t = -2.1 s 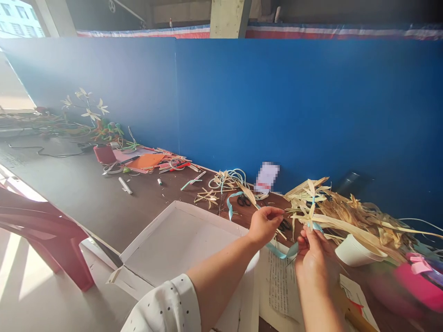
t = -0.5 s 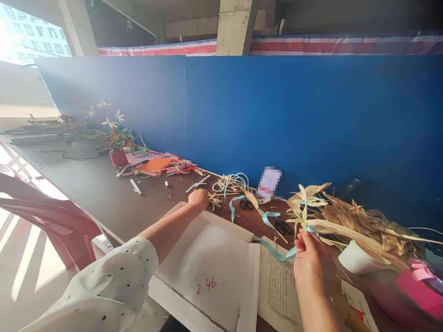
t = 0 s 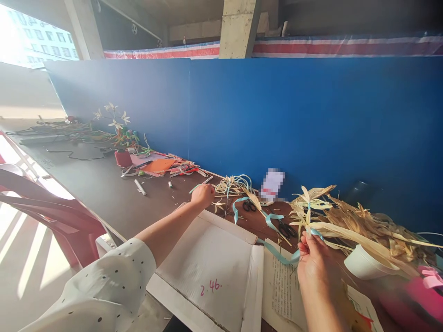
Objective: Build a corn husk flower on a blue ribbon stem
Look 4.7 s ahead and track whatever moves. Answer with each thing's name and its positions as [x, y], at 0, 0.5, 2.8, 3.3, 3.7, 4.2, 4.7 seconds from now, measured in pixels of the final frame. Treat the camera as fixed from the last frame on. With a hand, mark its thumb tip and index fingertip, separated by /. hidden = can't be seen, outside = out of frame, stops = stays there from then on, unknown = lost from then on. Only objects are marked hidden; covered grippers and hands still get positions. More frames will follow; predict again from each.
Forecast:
corn husk flower stem with blue ribbon: [308, 223] [308, 223] hidden [306, 222] [302, 220] [300, 219] [297, 218]
small corn husk blossom: [223, 188] [227, 184] [312, 240] [320, 241] [305, 227] [299, 223] [296, 223]
left hand: [210, 194]/[213, 195] [218, 188]/[219, 188] [297, 244]/[299, 243] [302, 244]/[308, 241] [297, 234]/[308, 236] [302, 231]/[300, 231] [300, 228]/[292, 230]

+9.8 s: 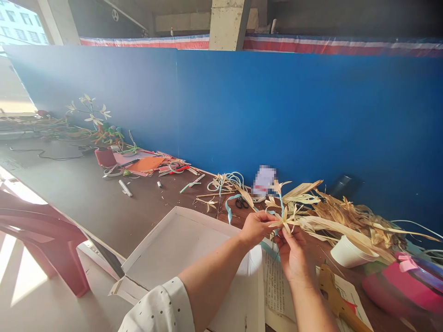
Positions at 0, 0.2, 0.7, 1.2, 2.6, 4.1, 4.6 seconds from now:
corn husk flower stem with blue ribbon: [282, 212] [282, 211] [283, 212] [282, 211] [280, 210] [273, 214] [273, 215]
yellow hot glue gun: [334, 296] [334, 296] [334, 296] [334, 296] [334, 296] [335, 298] [351, 287]
left hand: [286, 223]/[279, 224] [286, 222]/[279, 223] [284, 221]/[279, 223] [283, 220]/[280, 222] [281, 217]/[278, 219] [277, 219]/[274, 221] [278, 219]/[274, 221]
right hand: [284, 228]/[286, 224] [284, 227]/[285, 223] [283, 226]/[284, 222] [283, 226]/[283, 222] [282, 227]/[282, 223] [360, 317]/[350, 290] [362, 297]/[354, 286]

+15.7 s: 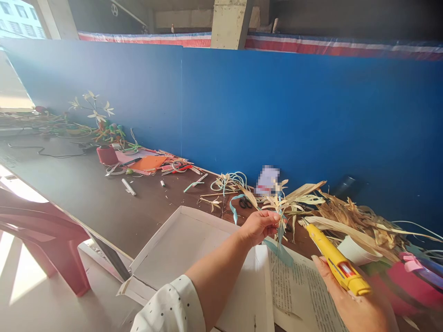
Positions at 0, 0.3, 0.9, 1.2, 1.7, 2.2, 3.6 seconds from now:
corn husk flower stem with blue ribbon: [280, 214] [283, 215] [285, 216] [285, 216] [287, 217] stops
yellow hot glue gun: [336, 259] [344, 267] [325, 261] [326, 261] [324, 261] [321, 257] [324, 260]
right hand: [327, 268]/[315, 259] [337, 272]/[321, 266] [325, 272]/[311, 263] [327, 274]/[311, 262] [323, 272]/[306, 261] [317, 268]/[304, 259] [322, 272]/[306, 260]

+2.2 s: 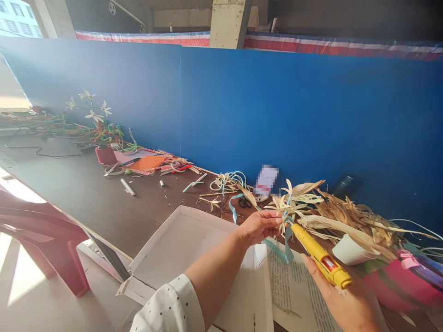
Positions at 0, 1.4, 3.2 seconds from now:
yellow hot glue gun: [320, 255] [322, 258] [342, 303]

